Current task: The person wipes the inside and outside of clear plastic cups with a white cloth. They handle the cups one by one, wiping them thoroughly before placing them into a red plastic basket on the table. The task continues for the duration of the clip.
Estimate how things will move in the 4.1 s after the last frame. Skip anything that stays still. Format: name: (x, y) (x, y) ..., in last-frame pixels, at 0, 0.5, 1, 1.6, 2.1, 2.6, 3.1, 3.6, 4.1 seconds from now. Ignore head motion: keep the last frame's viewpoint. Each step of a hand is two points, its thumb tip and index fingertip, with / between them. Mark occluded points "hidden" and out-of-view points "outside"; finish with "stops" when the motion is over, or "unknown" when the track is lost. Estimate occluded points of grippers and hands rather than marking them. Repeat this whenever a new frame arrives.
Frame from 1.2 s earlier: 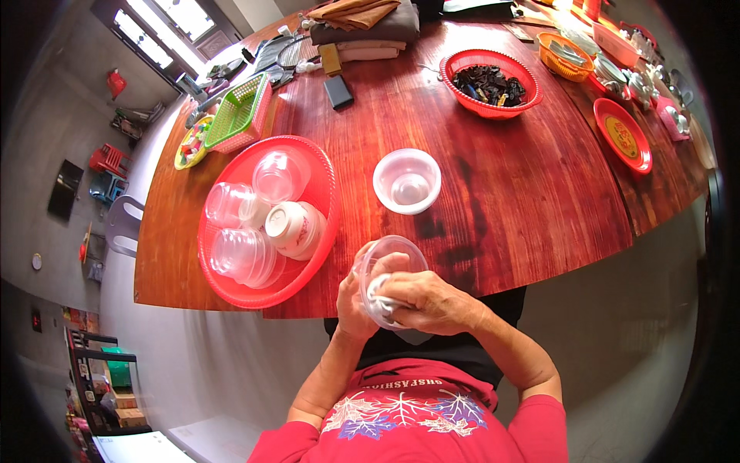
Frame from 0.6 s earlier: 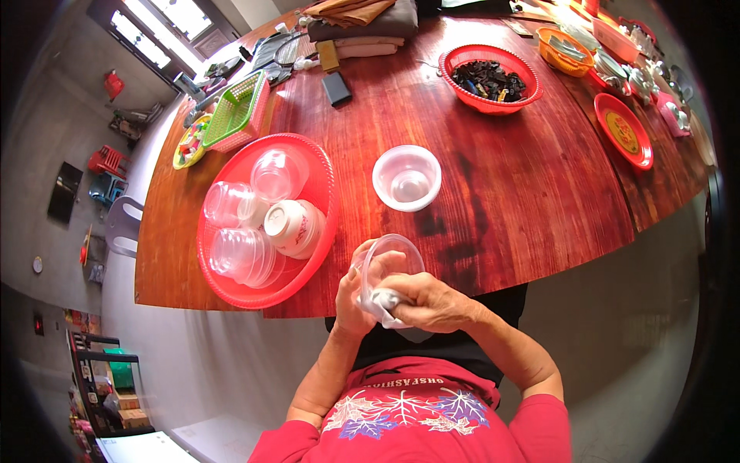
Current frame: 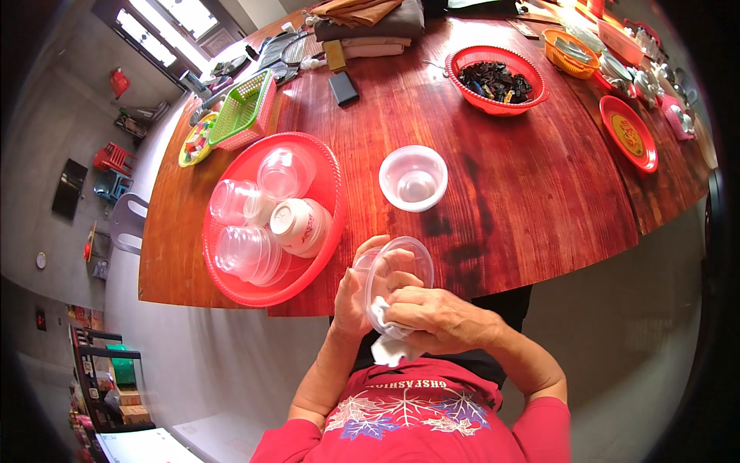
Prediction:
clear plastic cup: (393, 282) (401, 286) (397, 278) (395, 271) (399, 262) (417, 309) (398, 275) (368, 249) (344, 249)
white cloth: (390, 332) (404, 226) (430, 262) (421, 301) (388, 283) (446, 285) (437, 235) (406, 288) (405, 334)
left hand: (345, 268)/(387, 237) (361, 269)/(393, 242) (370, 279)/(388, 238) (392, 296)/(381, 235) (418, 305)/(370, 234) (430, 346)/(400, 276) (376, 309)/(372, 233) (356, 282)/(342, 227) (378, 279)/(297, 236)
right hand: (404, 331)/(396, 319) (411, 262)/(408, 228) (421, 286)/(419, 259) (429, 307)/(416, 293) (412, 313)/(407, 292) (426, 263)/(422, 257) (443, 222)/(437, 201) (422, 266)/(402, 257) (421, 330)/(407, 323)

